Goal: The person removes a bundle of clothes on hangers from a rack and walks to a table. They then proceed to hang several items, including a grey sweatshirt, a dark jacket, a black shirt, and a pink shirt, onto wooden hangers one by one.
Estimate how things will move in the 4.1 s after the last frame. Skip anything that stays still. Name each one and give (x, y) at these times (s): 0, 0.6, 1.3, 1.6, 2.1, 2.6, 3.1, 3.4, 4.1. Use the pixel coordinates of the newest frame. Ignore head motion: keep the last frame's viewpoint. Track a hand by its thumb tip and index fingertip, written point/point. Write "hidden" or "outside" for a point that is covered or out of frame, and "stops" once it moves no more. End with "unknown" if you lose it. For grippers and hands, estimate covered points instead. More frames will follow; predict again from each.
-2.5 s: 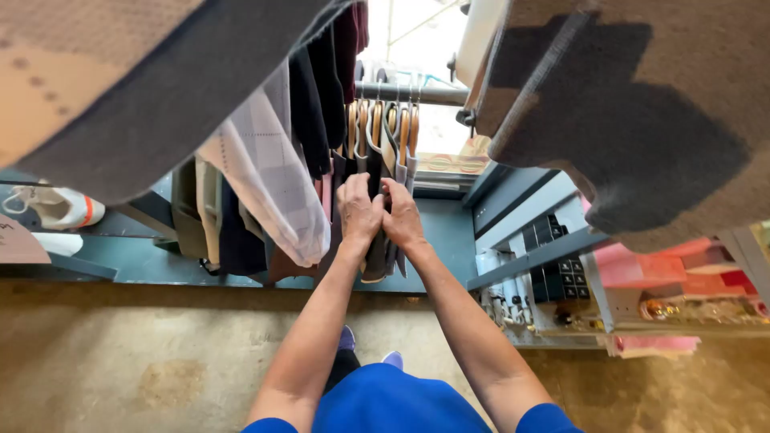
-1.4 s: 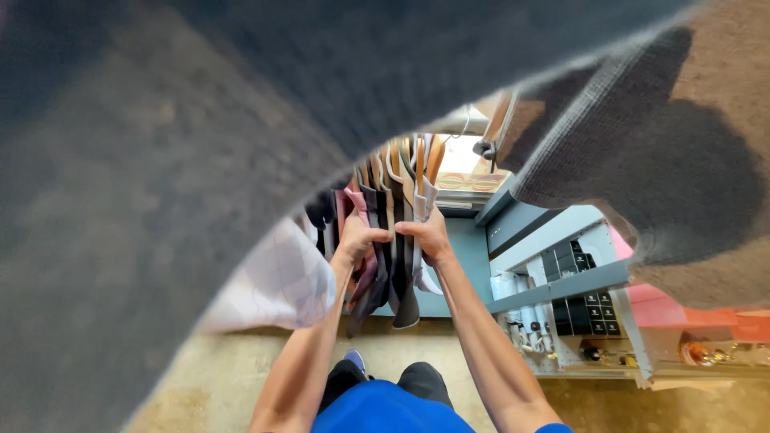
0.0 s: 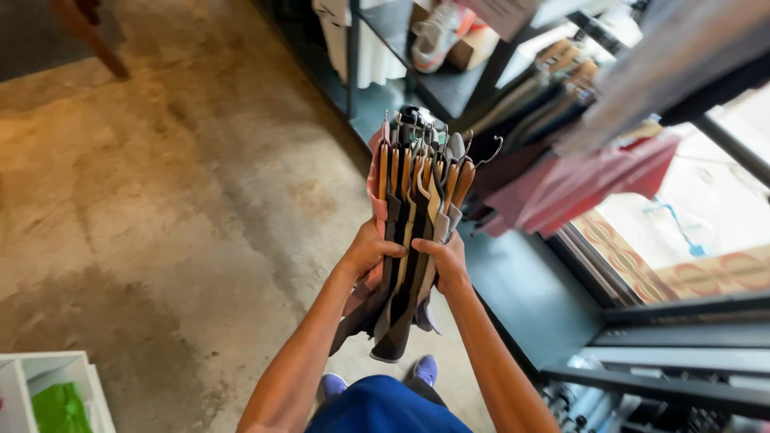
bundle of shirts on wooden hangers: (407, 235) (189, 213) outside outside outside outside outside outside outside
grey NY polo shirt: (440, 247) (269, 214) (81, 137) outside outside outside outside outside outside
wooden hanger: (463, 183) (247, 139) (24, 58) outside outside outside outside outside outside
wooden hanger: (451, 183) (232, 144) (6, 62) outside outside outside outside outside outside
dark polo shirt with white trim: (395, 319) (197, 304) outside outside outside outside outside outside outside
left hand: (402, 251)/(404, 220) (228, 228)/(225, 194) (37, 153)/(35, 128) outside outside outside outside outside outside
right hand: (417, 241)/(426, 220) (239, 216)/(246, 190) (45, 139)/(55, 120) outside outside outside outside outside outside

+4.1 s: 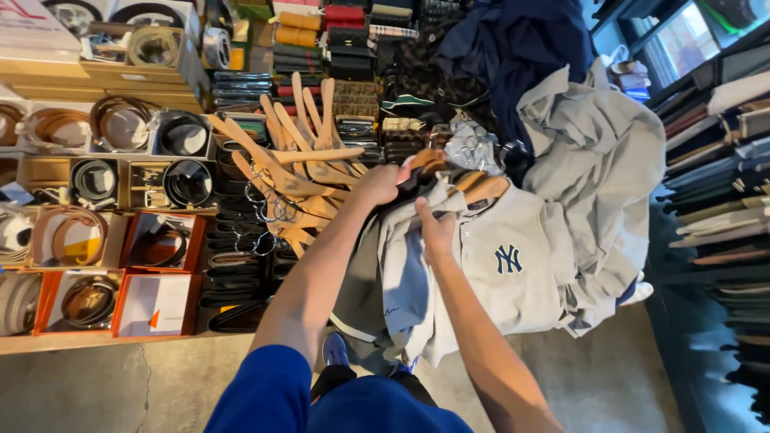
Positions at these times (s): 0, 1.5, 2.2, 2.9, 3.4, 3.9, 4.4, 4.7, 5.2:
bundle of shirts on wooden hangers: (415, 247) (460, 272) stops
grey NY polo shirt: (481, 265) (467, 281) (462, 283) (462, 282) (467, 279) (460, 282) (459, 284) (461, 280) (465, 281)
wooden hanger: (486, 189) (468, 209) (468, 209) (468, 209) (487, 214) (476, 241) (453, 230) (459, 220) (470, 218)
grey NY polo shirt: (399, 247) (513, 256) stops
wooden hanger: (467, 182) (445, 189) stops
dark polo shirt with white trim: (359, 289) (359, 304) stops
left hand: (390, 187)/(395, 176) (454, 252)/(458, 247) (462, 244)/(458, 242) (456, 235)/(450, 229) (474, 229)/(475, 205) (467, 248)/(457, 236) (429, 225)/(425, 220) (447, 217)/(441, 211) (469, 230)/(460, 206)
right hand: (422, 204)/(427, 210) (462, 238)/(456, 241) (465, 240)/(461, 246) (478, 242)/(477, 244) (488, 234)/(522, 211) (505, 224)/(509, 215) (504, 242)/(502, 224) (495, 227)/(506, 207) (470, 223)/(477, 210)

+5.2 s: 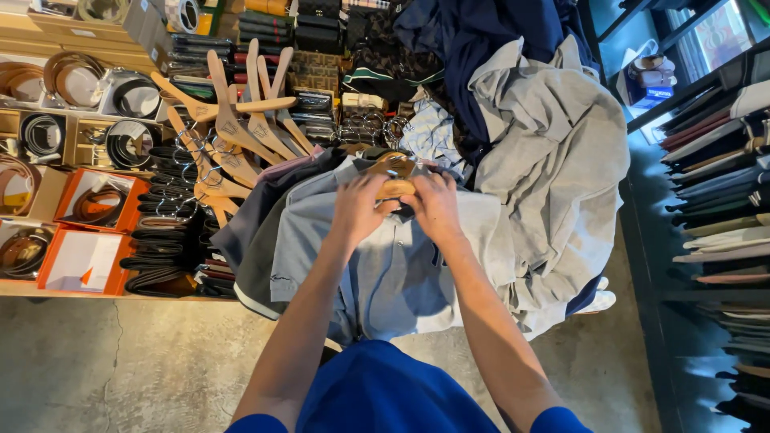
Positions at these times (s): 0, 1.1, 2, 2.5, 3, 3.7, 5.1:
grey NY polo shirt: (397, 259) (393, 256) (391, 256) (383, 254) (375, 242) stops
wooden hanger: (392, 189) (361, 182) (354, 177) (359, 171) (450, 122) (141, 173) (93, 207)
left hand: (396, 204)/(387, 177) (350, 186)/(339, 172) (324, 145)/(332, 157) (324, 136)/(336, 153) (422, 118)/(431, 107) (150, 192)/(132, 186) (352, 164)/(345, 162)
right hand: (402, 197)/(411, 184) (447, 200)/(440, 192) (461, 201)/(452, 183) (457, 196)/(445, 184) (424, 134)/(427, 115) (151, 189)/(152, 183) (377, 189)/(392, 155)

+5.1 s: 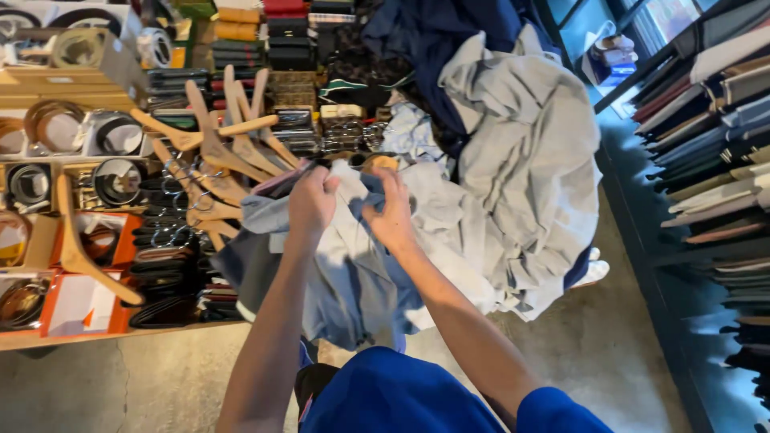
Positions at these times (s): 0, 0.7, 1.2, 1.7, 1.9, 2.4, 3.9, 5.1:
grey NY polo shirt: (367, 259) (551, 174) (513, 191) stops
grey NY polo shirt: hidden (386, 245) (390, 256) (374, 253) (371, 253) (377, 251) (360, 264) (361, 250)
wooden hanger: (383, 164) (383, 164) (383, 164) (383, 164) (383, 164) (383, 164) (353, 200) (298, 194)
left hand: (336, 182)/(328, 181) (602, 156)/(573, 134) (371, 206)/(373, 205) (375, 216)/(377, 213) (381, 220)/(381, 214) (373, 204)/(372, 204) (302, 221)/(307, 212) (293, 219)/(282, 207)
right hand: (364, 204)/(374, 168) (646, 68)/(656, 53) (410, 205)/(411, 203) (382, 213)/(375, 217) (389, 215)/(383, 217) (406, 214)/(405, 215) (363, 190)/(356, 194) (313, 194)/(315, 186)

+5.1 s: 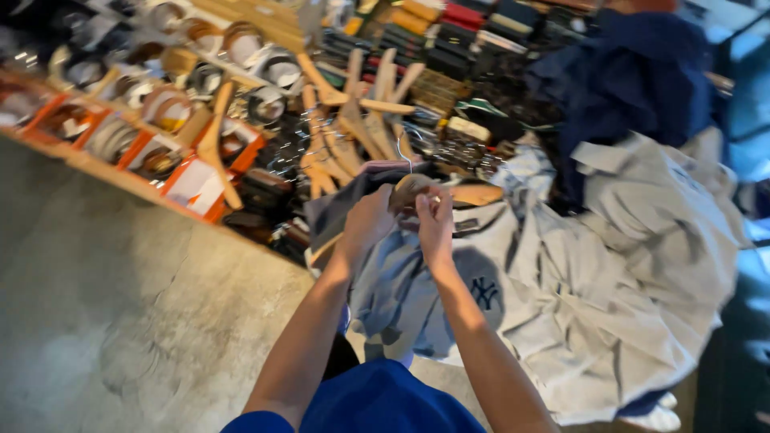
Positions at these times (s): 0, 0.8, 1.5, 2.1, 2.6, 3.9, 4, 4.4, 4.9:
grey NY polo shirt: (439, 289) (439, 289) (429, 273) (503, 308) (682, 297) (636, 288) stops
wooden hanger: (409, 192) (222, 145) (235, 138) stops
dark polo shirt with white trim: (349, 250) (349, 250) (349, 250) (349, 250) (349, 250) (446, 266) stops
left hand: (394, 212)/(389, 197) (231, 167)/(235, 166) (393, 188)/(390, 177) (550, 256)/(546, 238) (712, 288)/(720, 260) (459, 227)/(467, 229) (462, 227)/(469, 230) (464, 238)/(467, 238) (467, 244)/(470, 237)
right hand: (421, 198)/(426, 192) (239, 176)/(238, 162) (409, 202)/(411, 183) (523, 274)/(528, 256) outside (478, 233)/(472, 235) (480, 233)/(475, 236) (475, 241)/(471, 243) (475, 247)/(470, 247)

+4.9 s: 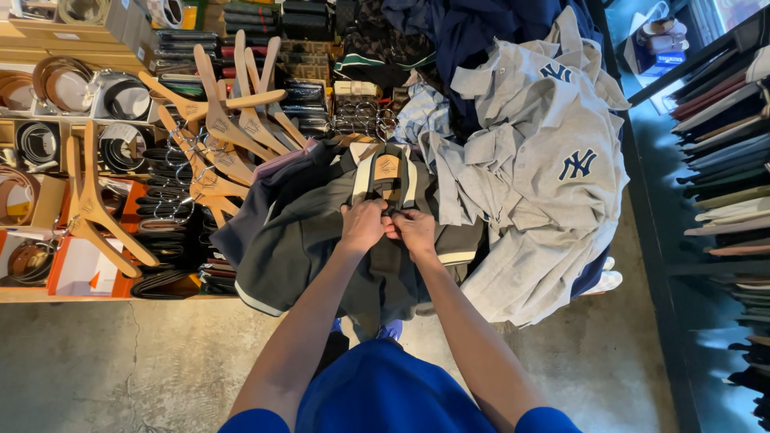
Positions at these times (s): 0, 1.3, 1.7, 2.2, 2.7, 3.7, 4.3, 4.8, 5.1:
dark polo shirt with white trim: (367, 253) (362, 256) (351, 253) (341, 250) (323, 257) (324, 248) (333, 248) (341, 246) (334, 241)
wooden hanger: (386, 167) (386, 167) (386, 167) (388, 174) (355, 168) (324, 164) (359, 158) stops
left hand: (384, 216)/(384, 208) (391, 231)/(374, 228) (364, 207)/(349, 174) (365, 191)/(365, 171) (357, 180)/(343, 154) (303, 148)/(304, 146) (364, 194)/(365, 190) (357, 202)/(358, 195) (366, 198)/(366, 195)
right hand: (394, 214)/(390, 216) (417, 212)/(416, 213) (385, 198)/(385, 190) (399, 195)/(413, 153) (397, 181)/(400, 145) (432, 163)/(434, 155) (409, 180)/(442, 166) (368, 216)/(367, 214) (376, 197)/(373, 201)

